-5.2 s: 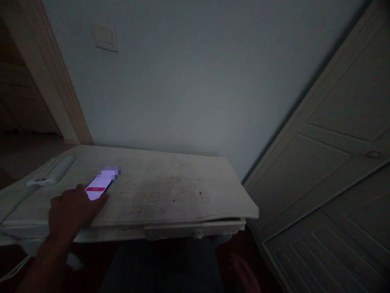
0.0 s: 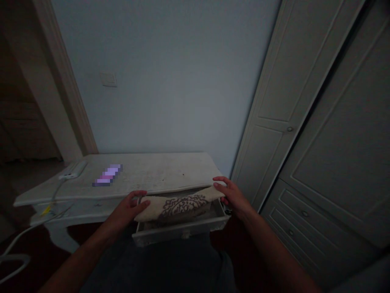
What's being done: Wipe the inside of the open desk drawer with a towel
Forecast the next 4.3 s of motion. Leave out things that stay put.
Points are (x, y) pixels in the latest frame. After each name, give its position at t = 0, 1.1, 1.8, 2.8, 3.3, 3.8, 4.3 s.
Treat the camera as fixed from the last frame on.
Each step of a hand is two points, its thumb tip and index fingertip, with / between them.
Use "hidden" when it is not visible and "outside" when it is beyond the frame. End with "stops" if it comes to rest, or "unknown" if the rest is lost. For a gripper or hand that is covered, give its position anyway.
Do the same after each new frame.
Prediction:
beige patterned towel: (178, 208) (179, 200) (182, 136) (184, 152) (174, 163) (175, 169) (174, 183)
left hand: (152, 198)/(148, 194) (146, 175)/(144, 180) (143, 104)/(139, 104) (141, 112)/(135, 113) (149, 126)/(145, 115) (146, 172)/(140, 157) (157, 184)/(152, 171)
right hand: (213, 183)/(213, 180) (220, 179)/(222, 178) (220, 119)/(222, 111) (234, 121)/(236, 129) (212, 120)/(217, 128) (216, 159)/(216, 164) (192, 171)/(196, 164)

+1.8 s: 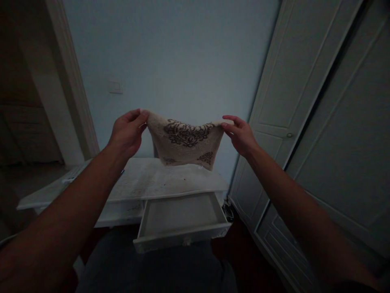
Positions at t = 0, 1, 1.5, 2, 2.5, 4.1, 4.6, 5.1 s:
beige patterned towel: (185, 142) (187, 157) (177, 167) (178, 174) (176, 188) hidden (196, 230) (198, 212)
white desk drawer: (182, 220) (182, 220) (182, 220) (182, 220) (182, 220) (179, 211) (181, 237) hidden
left hand: (149, 112)/(145, 112) (148, 119)/(141, 120) (154, 131)/(149, 121) (150, 177)/(144, 161) (158, 188)/(154, 175) (182, 224)/(184, 216) (171, 275)/(179, 269) unknown
right hand: (222, 125)/(224, 118) (234, 128)/(237, 135) (214, 126)/(218, 133) (218, 164)/(218, 169) (193, 175)/(197, 169) unknown

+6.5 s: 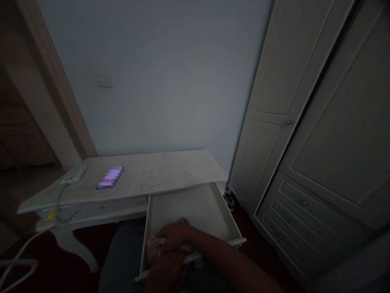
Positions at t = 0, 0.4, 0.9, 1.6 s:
beige patterned towel: (166, 239) (167, 240) (173, 238) (195, 235)
right hand: (162, 252)/(156, 243) (162, 253)/(155, 244) (166, 252)/(160, 247) (191, 248)/(186, 243)

